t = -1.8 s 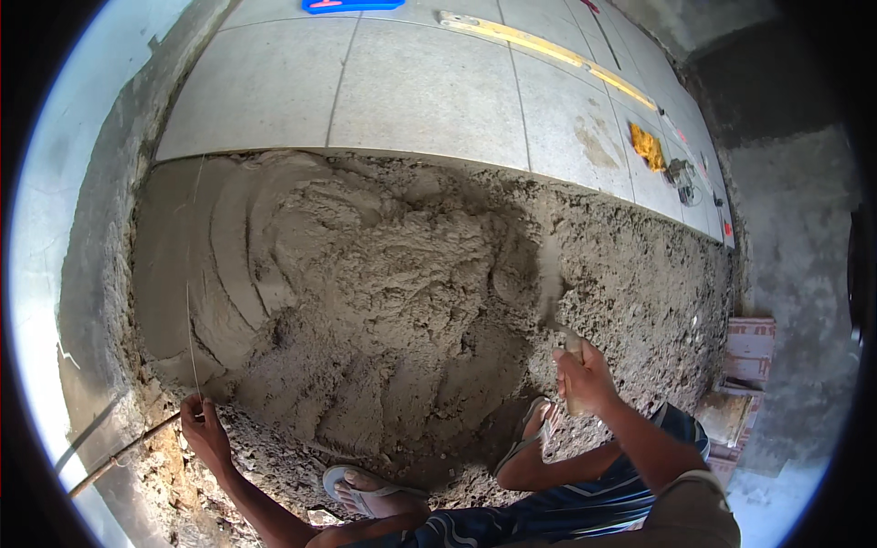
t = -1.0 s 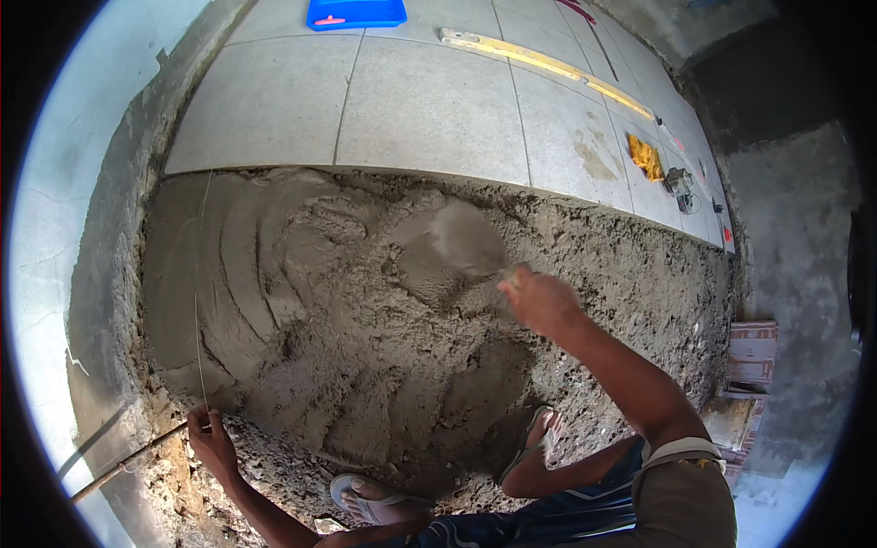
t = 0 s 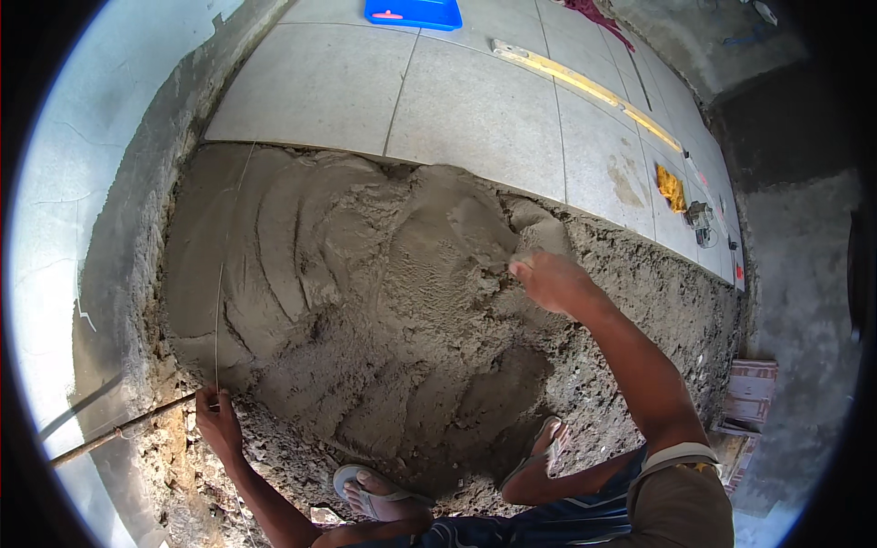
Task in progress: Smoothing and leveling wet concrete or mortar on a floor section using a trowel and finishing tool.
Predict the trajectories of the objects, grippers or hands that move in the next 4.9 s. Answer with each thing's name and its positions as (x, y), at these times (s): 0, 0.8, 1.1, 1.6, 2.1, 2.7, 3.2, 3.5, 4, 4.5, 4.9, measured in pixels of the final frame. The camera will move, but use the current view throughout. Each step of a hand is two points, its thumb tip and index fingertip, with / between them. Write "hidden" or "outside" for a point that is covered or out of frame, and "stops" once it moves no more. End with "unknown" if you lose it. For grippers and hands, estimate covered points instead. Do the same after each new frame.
steel trowel with wooden handle: (486, 236) (498, 152) (490, 156) (510, 159) (450, 190) (491, 273) (516, 256) (390, 249) (434, 254) (377, 318) (234, 320)
thin white guide string: (217, 322) (218, 325) (218, 324) (218, 329) (217, 329) (216, 319) (218, 329) (219, 328) (225, 349) (217, 342) (204, 363)
left hand: (220, 393)/(215, 390) (223, 401)/(216, 395) (224, 401)/(211, 389) (223, 404)/(207, 390) (227, 409)/(209, 394) (218, 393)/(198, 377) (223, 398)/(200, 380) (225, 396)/(199, 379) (229, 402)/(215, 392) (217, 382)/(216, 382) (207, 385)/(206, 384)
right hand: (515, 266)/(536, 261) (531, 196)/(553, 192) (519, 207)/(529, 185) (531, 220)/(541, 201) (485, 195)/(501, 201) (537, 318)/(544, 305) (548, 286)/(548, 295) (406, 253)/(408, 271) (456, 269)/(468, 283) (394, 348)/(396, 359) (255, 337)/(275, 346)

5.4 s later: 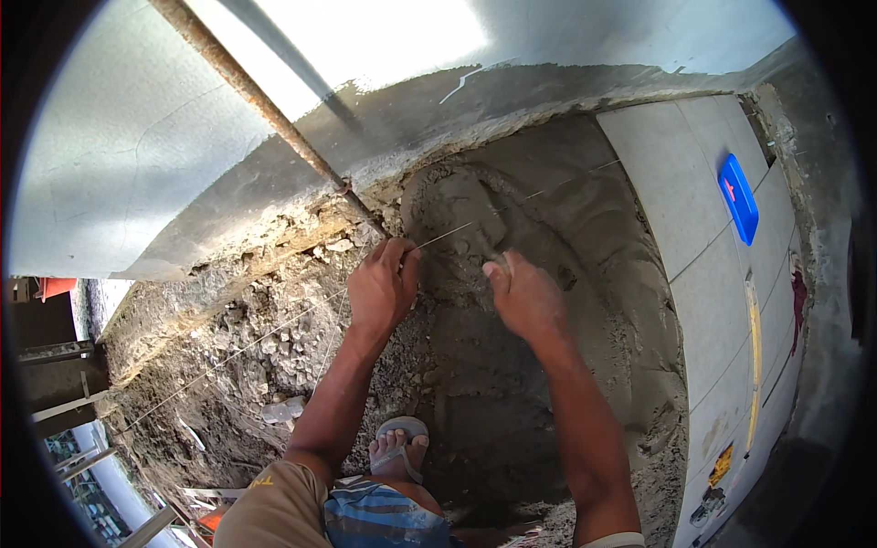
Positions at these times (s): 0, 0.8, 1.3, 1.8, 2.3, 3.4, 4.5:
steel trowel with wooden handle: (474, 226) (460, 217) (554, 170) (584, 162) (493, 196) (584, 162) (597, 161)
left hand: (415, 254)/(411, 249) (413, 254)/(407, 251) (410, 261)/(405, 257) (404, 260)/(400, 255) stops
right hand: (490, 267)/(504, 265) (491, 254)/(506, 256) (568, 206)/(580, 207) (608, 177)/(615, 193) (520, 226)/(532, 228) (598, 182)/(610, 183) (612, 179)/(615, 193)

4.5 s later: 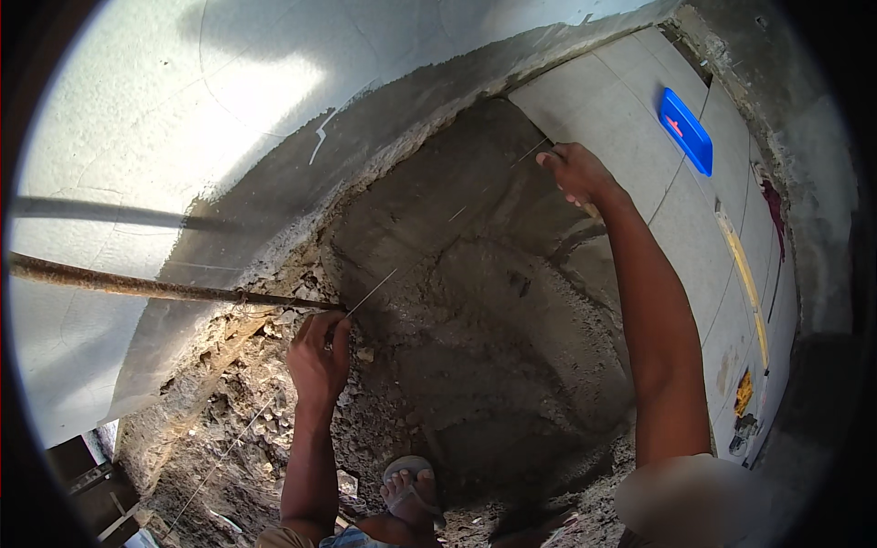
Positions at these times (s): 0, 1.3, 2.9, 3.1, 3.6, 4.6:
steel trowel with wooden handle: (521, 145) (522, 217) (526, 354) (481, 353) (450, 325) (478, 316)
right hand: (541, 159)/(550, 172) (536, 232)/(549, 233) (543, 397)/(535, 404) (501, 386)/(508, 377) (494, 375)/(507, 357) (513, 362)/(528, 353)

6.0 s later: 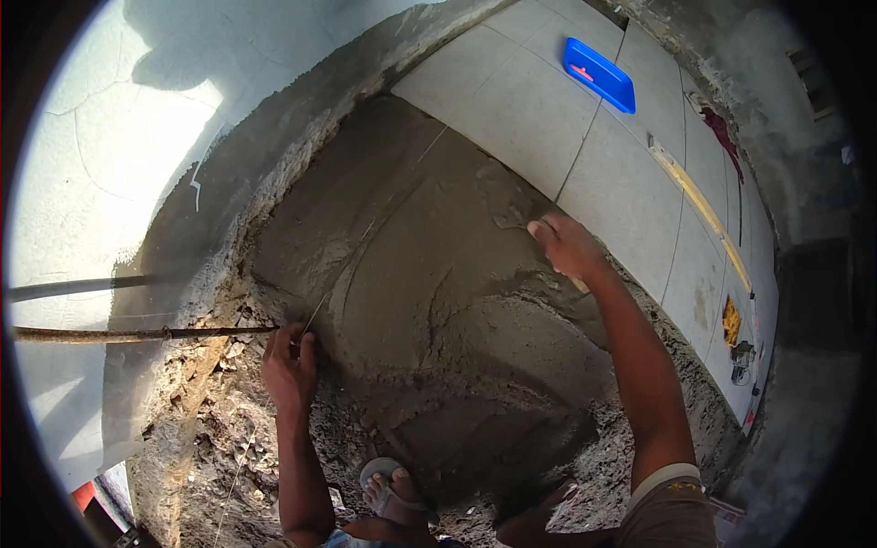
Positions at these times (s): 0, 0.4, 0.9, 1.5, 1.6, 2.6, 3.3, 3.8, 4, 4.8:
steel trowel with wooden handle: (510, 205) (536, 260) (445, 212) (481, 191) (483, 191) (540, 254) (507, 295) (431, 193) (378, 265) (338, 304)
thin white guide string: (322, 301) (323, 297) (328, 298) (324, 292) (324, 293) (327, 290) (315, 304) (307, 305) (307, 303) (303, 310)
right hand: (531, 225)/(542, 238) (543, 290)/(541, 306) (469, 249)/(485, 247) (500, 218)/(515, 216) (501, 218)/(517, 218) (554, 288)/(569, 298) (512, 326)/(512, 335) (453, 214)/(467, 230) (410, 288)/(428, 280) (379, 330)/(396, 314)

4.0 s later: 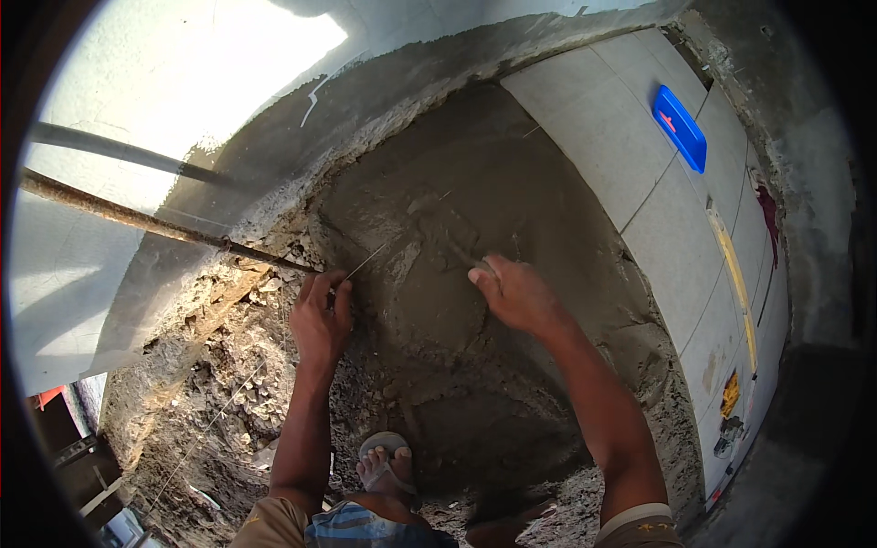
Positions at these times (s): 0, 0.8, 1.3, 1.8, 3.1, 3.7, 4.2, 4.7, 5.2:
steel trowel with wooden handle: (449, 241) (399, 268) (518, 280) (591, 351) (513, 339) (503, 368) (560, 301) (563, 236) (526, 204)
thin white guide string: (367, 258) (360, 264) (368, 264) (372, 262) (383, 257) (367, 272) (366, 272) (358, 279) (347, 277)
left hand: (343, 284)/(340, 278) (337, 290)/(333, 280) (337, 296)/(334, 286) (335, 298)/(334, 289) (350, 298)/(343, 282) (342, 300)/(336, 287) (327, 307)/(316, 291) (322, 320)/(315, 312) (312, 312)/(306, 304)
right hand: (478, 272)/(492, 270) (436, 304)/(452, 293) (538, 321)/(545, 318) (581, 385)/(574, 388) (535, 381)/(539, 377) (499, 415)/(501, 413) (554, 352)/(561, 346) (564, 269)/(565, 284) (538, 238)/(545, 255)

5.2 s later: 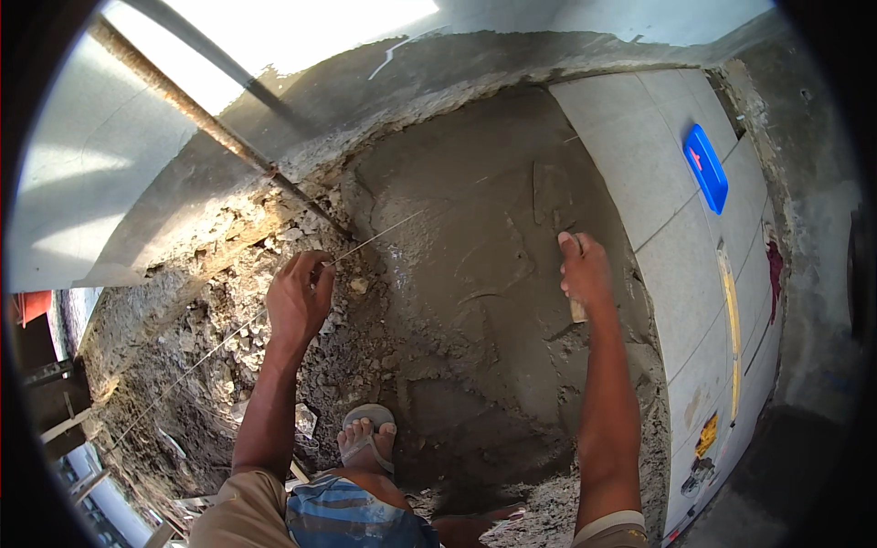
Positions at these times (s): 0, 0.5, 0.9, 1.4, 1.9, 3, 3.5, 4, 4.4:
steel trowel with wooden handle: (554, 205) (426, 251) (418, 216) (499, 208) (453, 331) (522, 294) (600, 325) (586, 300) (653, 309)
thin white guide string: (370, 240) (363, 247) (368, 247) (363, 243) (374, 239) (385, 231) (386, 224) (403, 193) hidden
left hand: (328, 267)/(323, 259) (339, 266)/(333, 258) (340, 268)/(336, 259) (336, 262)/(332, 255) (339, 265)/(333, 255) (341, 265)/(337, 252) (340, 256)/(338, 245) (335, 251)/(323, 234) (350, 269)/(337, 234)
right hand: (560, 240)/(562, 258) (457, 299)/(472, 290) (446, 262)/(464, 254) (513, 239)/(529, 255) (487, 378)/(499, 368) (530, 346)/(538, 341) (593, 351)/(596, 353) (576, 380)/(549, 375) (615, 397)/(583, 396)

